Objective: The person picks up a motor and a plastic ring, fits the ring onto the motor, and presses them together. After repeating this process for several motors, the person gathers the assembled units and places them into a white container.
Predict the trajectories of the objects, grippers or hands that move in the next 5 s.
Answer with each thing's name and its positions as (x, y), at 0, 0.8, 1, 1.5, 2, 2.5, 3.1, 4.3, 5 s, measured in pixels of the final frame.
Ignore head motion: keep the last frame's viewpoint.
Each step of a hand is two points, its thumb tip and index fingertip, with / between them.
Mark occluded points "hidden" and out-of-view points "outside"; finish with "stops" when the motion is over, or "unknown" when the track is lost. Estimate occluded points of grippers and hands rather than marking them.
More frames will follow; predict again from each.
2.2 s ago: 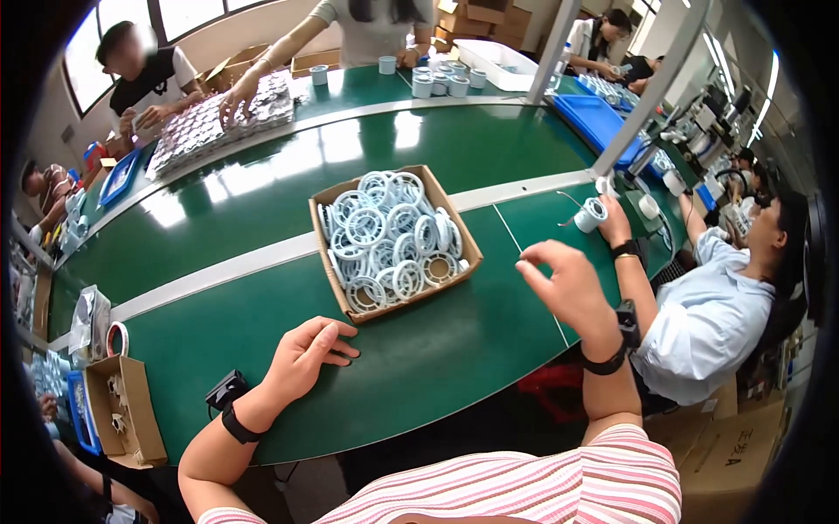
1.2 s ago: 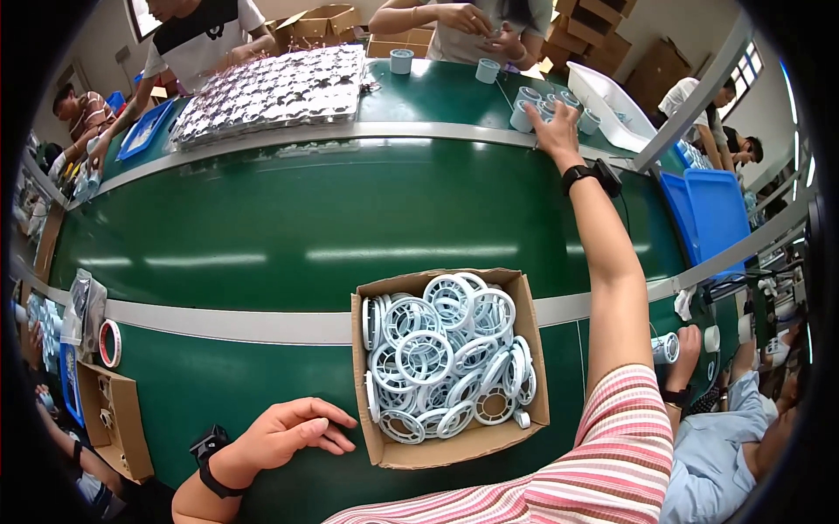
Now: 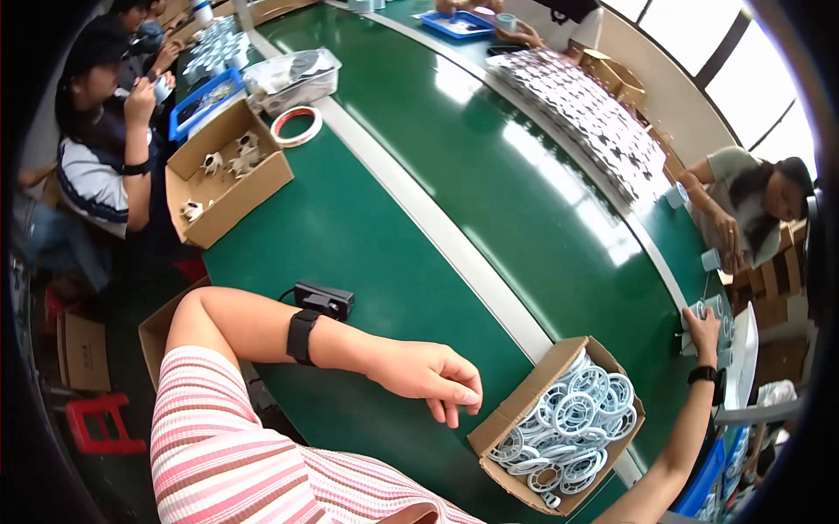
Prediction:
light blue wired motor: hidden hidden hidden (458, 388) (450, 434) (433, 483) (432, 478) (429, 499) (432, 503)
light blue wired motor: (696, 314) (400, 389) (403, 379) stops
light blue plastic ring: hidden hidden hidden hidden hidden (555, 458) (467, 502) (430, 506) (432, 506)
left hand: (478, 397)/(475, 409) (462, 223)/(468, 235) (478, 228)/(484, 239) (488, 313)/(498, 312) (414, 439)/(463, 429) (415, 493)/(466, 488) (408, 496)/(457, 475) (402, 505)/(451, 497) (420, 510)/(451, 493)
right hand: (684, 312)/(702, 307) (408, 409)/(410, 363) (410, 400)/(420, 333) (458, 514)/(486, 497) (510, 515)/(518, 514) (554, 449)/(563, 444) (464, 508)/(499, 498) (410, 515)/(466, 500) (409, 513)/(450, 500)

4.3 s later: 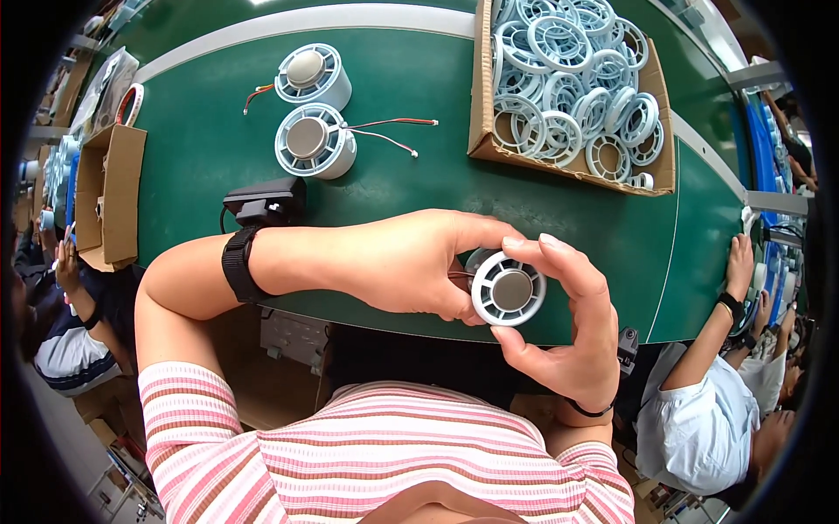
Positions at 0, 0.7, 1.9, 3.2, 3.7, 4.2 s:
light blue wired motor: (315, 141) (315, 141) (407, 128) (504, 245) (509, 249) (511, 251)
light blue plastic ring: hidden hidden (595, 132) (532, 260) (514, 252) (515, 253)
left hand: (480, 315)/(527, 263) (501, 304)/(526, 260) (413, 185)/(413, 131) (488, 281)/(524, 215) (486, 285)/(525, 211) (514, 269)/(527, 226)
right hand: (502, 323)/(539, 240) (501, 322)/(524, 260) (607, 151)/(610, 133) (514, 287)/(557, 217) (489, 289)/(529, 214) (490, 290)/(522, 216)

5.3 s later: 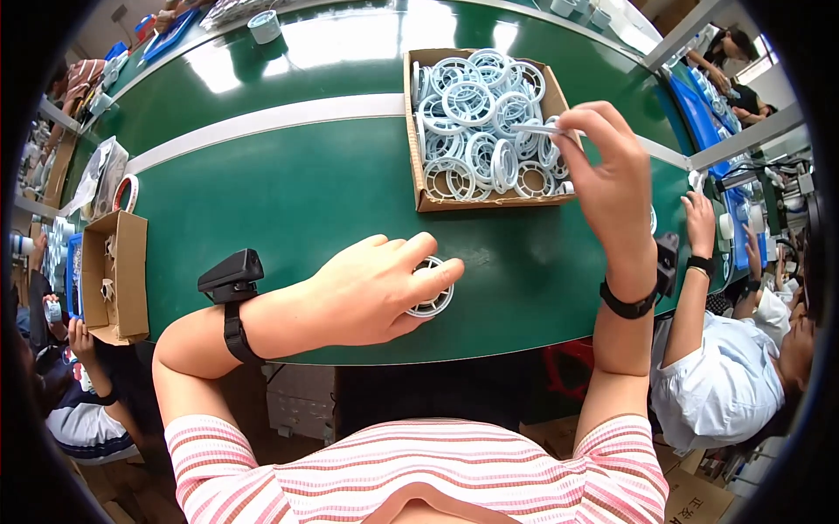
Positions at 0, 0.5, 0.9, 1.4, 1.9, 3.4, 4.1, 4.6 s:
light blue wired motor: (427, 287) (429, 284) (433, 284) (448, 293) (443, 296) (589, 216) stops
light blue plastic ring: (541, 130) (506, 276) (500, 275) (429, 288) (437, 291) (602, 212) stops
left hand: (421, 313)/(456, 269) (438, 316)/(456, 251) (433, 322)/(451, 250) (446, 330)/(467, 265) (449, 336)/(475, 277) (417, 221)/(431, 255) (433, 219)/(417, 254) (448, 238)/(441, 241)
right hand: (566, 139)/(558, 123) (506, 289)/(506, 245) (495, 304)/(535, 236) (456, 328)/(476, 235) (465, 335)/(472, 258) (601, 254)/(628, 216) (505, 280)/(502, 265) (511, 260)/(514, 244)

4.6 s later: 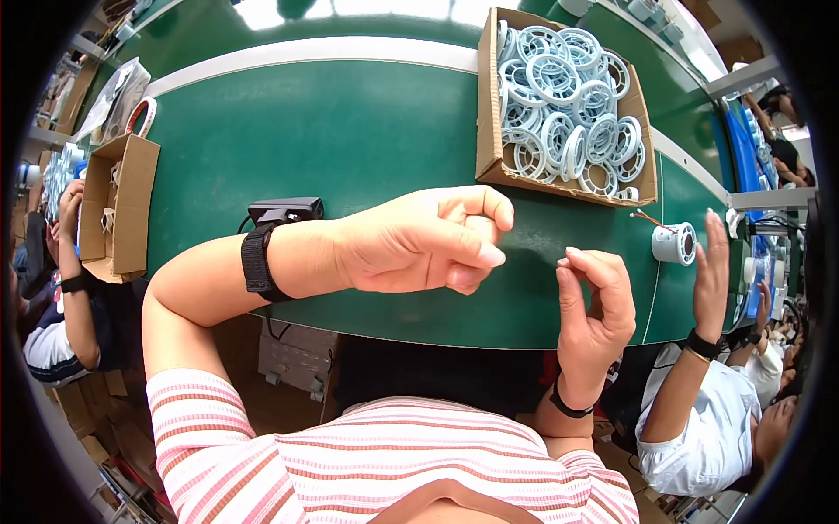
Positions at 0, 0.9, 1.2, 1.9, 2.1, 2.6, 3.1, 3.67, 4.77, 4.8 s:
light blue wired motor: hidden hidden hidden hidden hidden (663, 73) (721, 122) (790, 173) hidden hidden
light blue wired motor: hidden hidden hidden (647, 20) (645, 14) (652, 41) (719, 56) hidden (329, 202) (330, 195)
light blue wired motor: hidden hidden hidden hidden hidden hidden (663, 62) (697, 95) (288, 108) (292, 104)
left hand: (506, 234)/(497, 235) (430, 107)/(438, 103) (433, 111)/(433, 120) (386, 104)/(370, 133) (386, 105)/(370, 141) (420, 112)/(400, 143) (442, 77)/(433, 95) (662, 133)/(589, 42) (309, 131)/(295, 68) (310, 127)/(296, 65)
right hand: (559, 268)/(568, 254) (666, 105)/(666, 101) (634, 88)/(640, 79) (638, 23)/(666, 23) (630, 20)/(657, 22) (638, 40)/(662, 38) (698, 63)/(708, 29) unknown

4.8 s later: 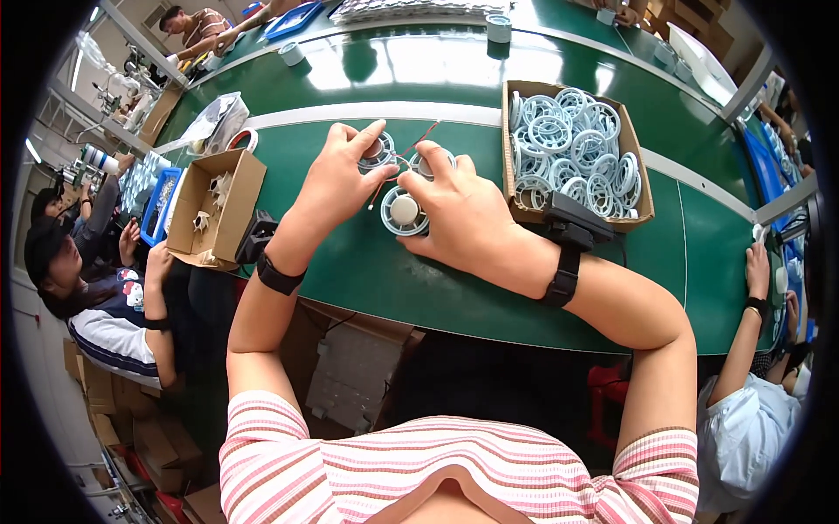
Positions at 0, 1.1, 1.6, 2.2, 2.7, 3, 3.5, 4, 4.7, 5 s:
light blue wired motor: hidden (496, 230) (526, 263) (524, 271) (526, 270) (538, 285) (544, 286) (544, 288) (545, 284) (650, 271)
light blue wired motor: (404, 212) (406, 200) (406, 200) (406, 200) (406, 200) (406, 200) (406, 200) (406, 200) (406, 200) (413, 191)
light blue plastic ring: hidden hidden (602, 120) (584, 272) (581, 287) (592, 288) (548, 286) (546, 288) (548, 286) (659, 270)
left hand: (388, 169)/(378, 123) (478, 247)/(509, 202) (526, 291)/(531, 233) (517, 298)/(533, 237) (518, 300)/(538, 248) (521, 309)/(546, 257) (530, 314)/(553, 261) (520, 304)/(551, 258) (543, 294)/(551, 267) (425, 234)/(435, 194)
right hand: (410, 246)/(402, 190) (586, 228)/(596, 217) (603, 138)/(597, 123) (604, 267)/(603, 253) (578, 316)/(581, 275) (579, 314)/(598, 267) (528, 310)/(558, 248) (527, 314)/(551, 255) (531, 305)/(545, 253) (630, 280)/(653, 244)

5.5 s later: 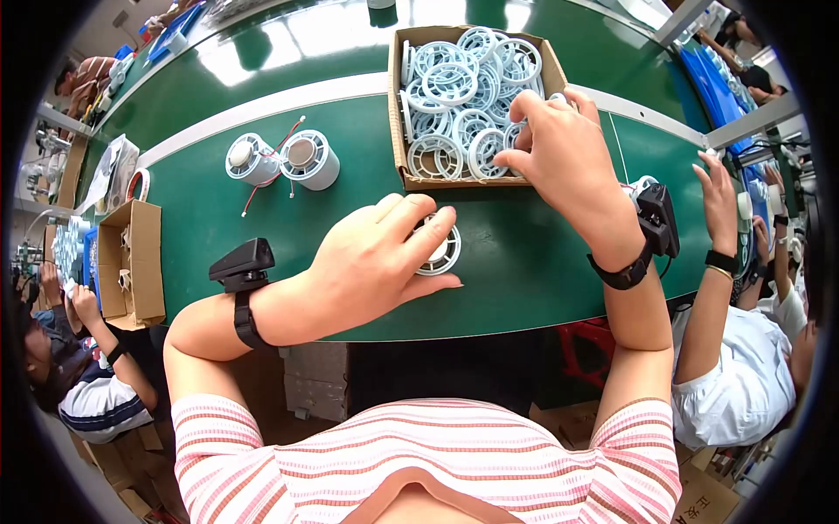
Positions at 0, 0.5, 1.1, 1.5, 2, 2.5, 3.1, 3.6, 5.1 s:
light blue wired motor: (434, 245) (423, 271) (444, 271) (456, 265) (458, 262) (458, 265) (458, 264) (457, 268) hidden
light blue wired motor: (252, 160) (252, 160) (252, 160) (252, 160) (252, 160) (252, 160) (252, 160) (252, 160) (406, 237)
light blue plastic ring: (527, 136) (509, 243) (517, 258) (492, 258) (464, 264) (465, 266) (463, 266) (464, 270) hidden
left hand: (436, 282)/(445, 218) (414, 297)/(457, 236) (435, 310)/(453, 236) (451, 301)/(469, 242) (457, 297)/(473, 233) (460, 298)/(479, 237) (462, 300)/(478, 236) (453, 287)/(472, 248) (423, 261)/(422, 197)
right hand: (512, 148)/(511, 118) (530, 246)/(526, 223) (523, 285)/(509, 245) (484, 292)/(492, 227) (449, 298)/(464, 225) (449, 305)/(456, 232) (444, 303)/(453, 228) (446, 301)/(456, 233) (527, 130)/(516, 109)

